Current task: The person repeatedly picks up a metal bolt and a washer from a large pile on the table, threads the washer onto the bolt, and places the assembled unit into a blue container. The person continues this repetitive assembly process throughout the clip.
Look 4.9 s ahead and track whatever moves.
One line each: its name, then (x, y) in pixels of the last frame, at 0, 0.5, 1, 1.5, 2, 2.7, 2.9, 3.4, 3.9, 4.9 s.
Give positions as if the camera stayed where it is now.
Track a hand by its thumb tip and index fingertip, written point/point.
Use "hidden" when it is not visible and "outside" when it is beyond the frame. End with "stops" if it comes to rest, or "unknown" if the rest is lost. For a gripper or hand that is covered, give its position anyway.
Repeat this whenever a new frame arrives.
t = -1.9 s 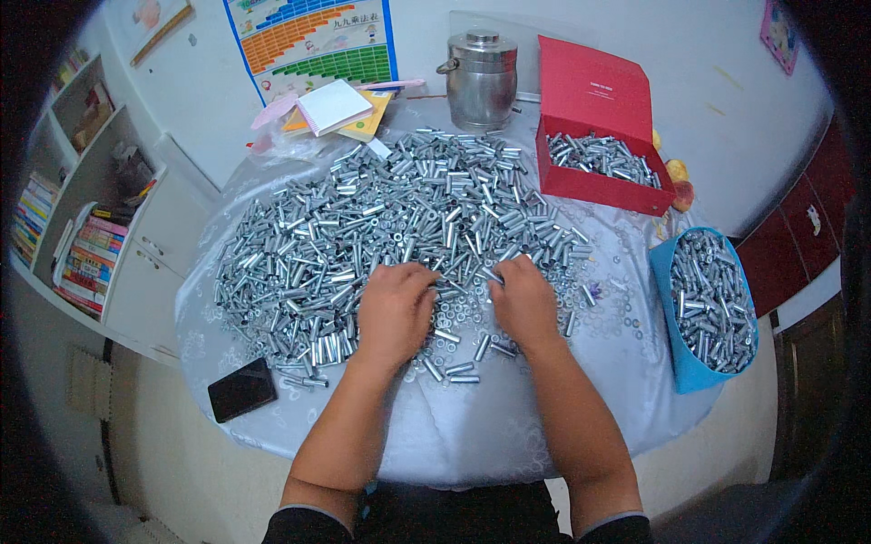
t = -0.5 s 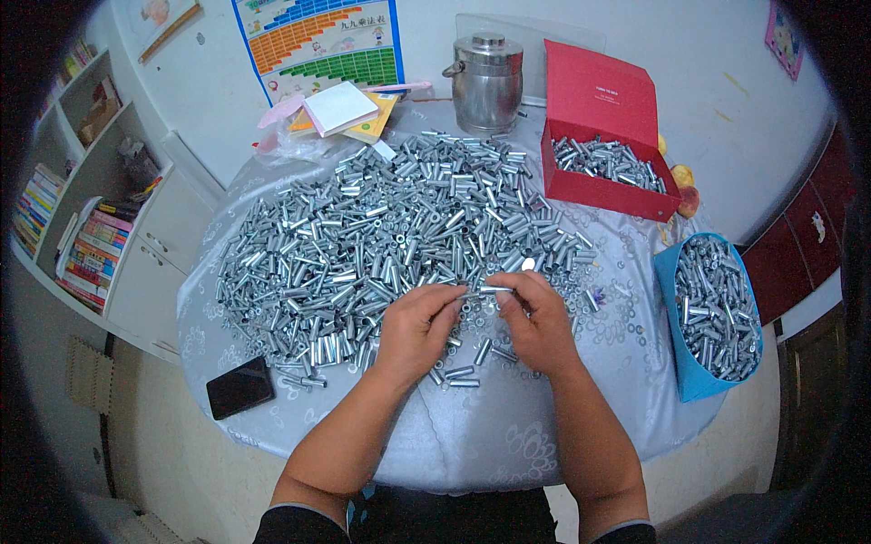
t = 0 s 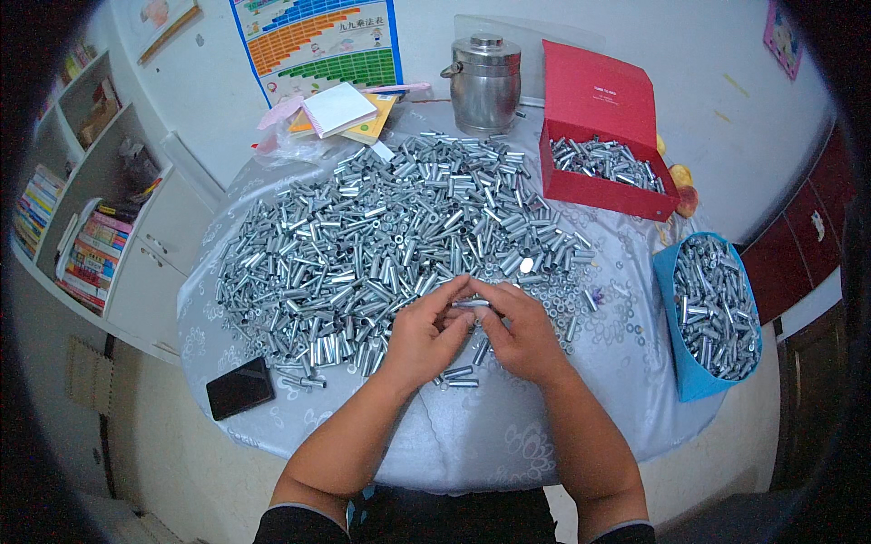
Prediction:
metal sleeve anchor bolt: (471, 303) (479, 297) (480, 295) (465, 284) (467, 287) (476, 292) (475, 295) (468, 286) (469, 288) (476, 294)
left hand: (466, 312)/(469, 288) (471, 307)/(476, 297) (467, 303)/(473, 290) (452, 291)/(457, 285) stops
right hand: (486, 310)/(478, 288) (502, 291)/(498, 294) (504, 287)/(500, 294) (498, 315)/(498, 303) (496, 309)/(499, 301) (501, 289)/(495, 285) (498, 292)/(492, 287) (503, 316)/(503, 307) (499, 313)/(501, 310) (500, 293)/(494, 288)

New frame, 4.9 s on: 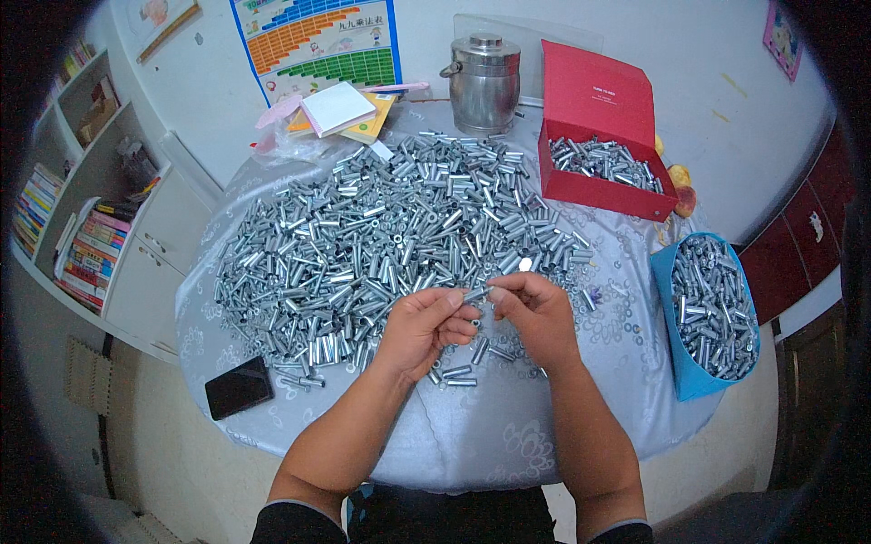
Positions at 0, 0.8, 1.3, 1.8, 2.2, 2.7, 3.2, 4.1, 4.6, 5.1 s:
small metal hex nut: hidden hidden hidden (503, 305) (507, 285) (495, 291) stops
right hand: (498, 293)/(492, 287) (509, 286)/(497, 284) (496, 292)/(493, 287) (509, 310)/(512, 297) (507, 295)/(511, 289) (501, 297)/(498, 288) (499, 301)/(496, 290) (505, 282)/(500, 303) (502, 288)/(499, 301) (497, 294)/(497, 310)

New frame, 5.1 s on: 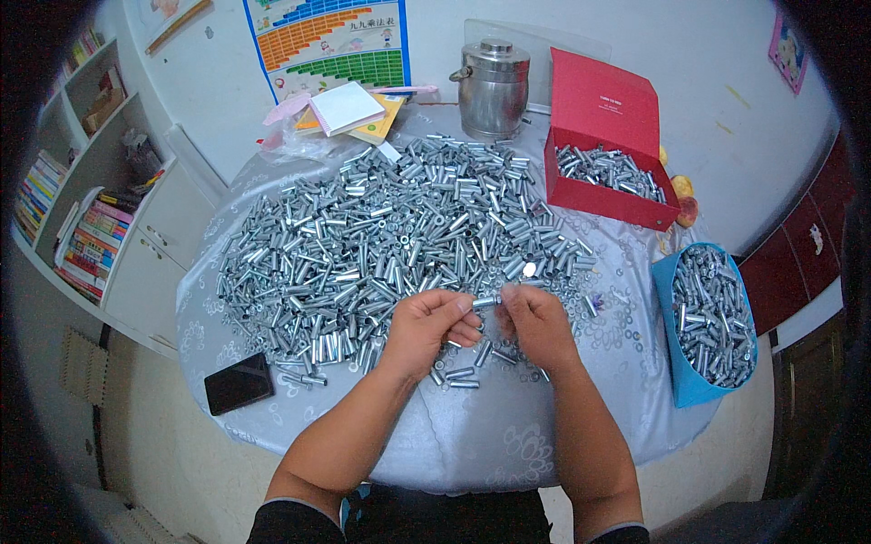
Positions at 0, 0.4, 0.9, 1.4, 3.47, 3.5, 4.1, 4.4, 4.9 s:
metal sleeve anchor bolt: (485, 302) (482, 304) (484, 298) (562, 336) hidden hidden hidden hidden hidden
metal sleeve anchor bolt: hidden hidden hidden hidden (460, 306) (460, 306) (468, 280) (459, 281) (477, 295)
left hand: (464, 300)/(473, 303) (467, 304)/(473, 299) (466, 306)/(474, 296) (544, 339)/(555, 327) (455, 316)/(448, 306) (455, 316)/(448, 306) (462, 292)/(464, 282) (455, 285)/(463, 281) (471, 297)/(473, 293)
right hand: (501, 298)/(501, 314) (500, 295)/(499, 312) (501, 300)/(502, 307) (586, 337)/(581, 347) (494, 289)/(483, 282) (494, 289)/(485, 283) (503, 298)/(504, 290) (500, 310)/(499, 300) (495, 312)/(495, 297)

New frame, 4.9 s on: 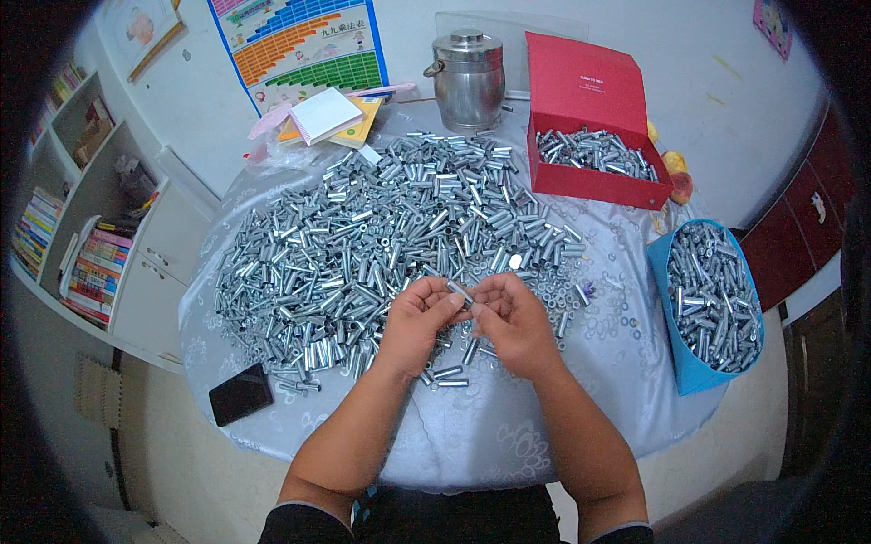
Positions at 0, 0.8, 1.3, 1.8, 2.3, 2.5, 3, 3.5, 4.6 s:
metal sleeve anchor bolt: (460, 292) (473, 294) (451, 278) (445, 275) (451, 277) (451, 279) (450, 278) (451, 280) (467, 292)
left hand: (454, 294)/(457, 290) (458, 299)/(461, 288) (431, 280)/(438, 272) (425, 277)/(431, 271) (429, 278)/(436, 275) (430, 279)/(437, 276) (430, 279)/(437, 277) (432, 280)/(439, 278) (438, 290)/(452, 292)
right hand: (479, 308)/(479, 293) (500, 290)/(497, 296) (487, 310)/(489, 296) (489, 304)/(488, 288) (481, 296)/(484, 282) (484, 302)/(489, 289) (481, 299)/(483, 293) (478, 297)/(480, 294) (494, 283)/(486, 288)

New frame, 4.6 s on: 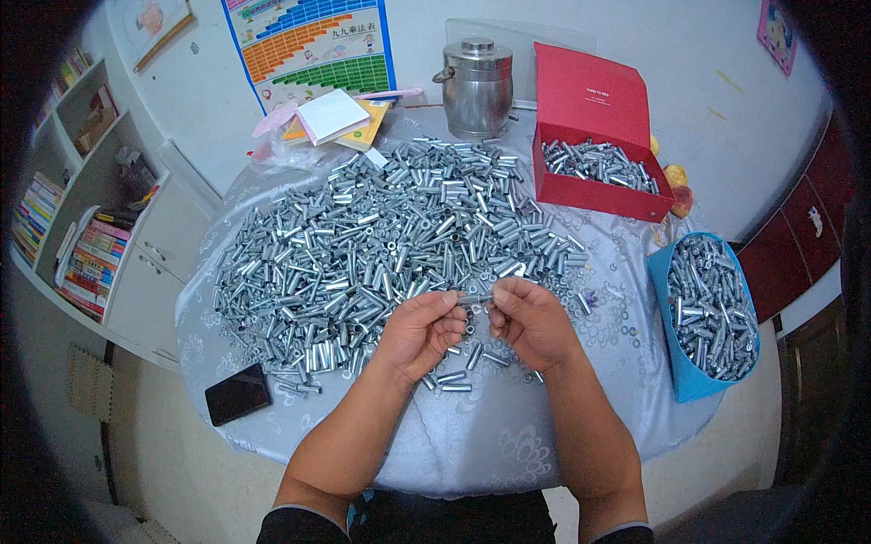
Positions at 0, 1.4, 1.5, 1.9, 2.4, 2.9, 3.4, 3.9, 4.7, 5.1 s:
right hand: (500, 290)/(492, 294) (492, 293)/(486, 288) (490, 296)/(484, 289) (491, 302)/(487, 289) (497, 316)/(502, 301) (502, 303)/(504, 295) (500, 298)/(497, 283) (493, 302)/(494, 300) (505, 291)/(506, 310) (503, 287)/(497, 297)

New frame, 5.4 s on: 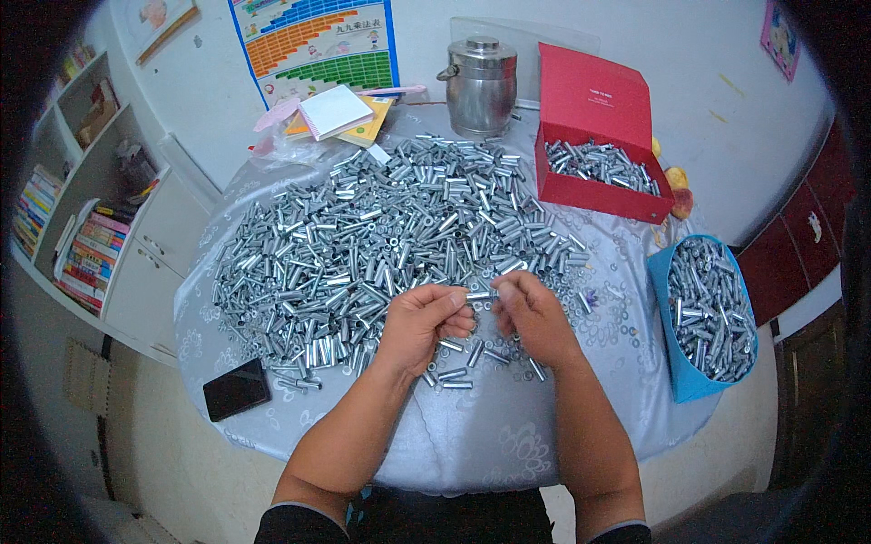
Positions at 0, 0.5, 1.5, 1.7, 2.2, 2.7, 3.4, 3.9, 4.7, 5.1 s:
metal sleeve anchor bolt: (478, 295) (479, 296) (477, 297) (479, 297) (476, 298) (478, 293) (546, 309) (648, 349) hidden hidden
small metal hex nut: (495, 294) (496, 295) (495, 296) (495, 296) hidden hidden (564, 315) (657, 358) hidden hidden
right hand: (505, 284)/(498, 298) (503, 286)/(497, 306) (500, 282)/(492, 307) (503, 284)/(498, 314) (495, 290)/(491, 303) (496, 289)/(491, 308) (558, 326)/(561, 305) (649, 366)/(657, 350) (717, 339)/(728, 330) (654, 326)/(666, 314)

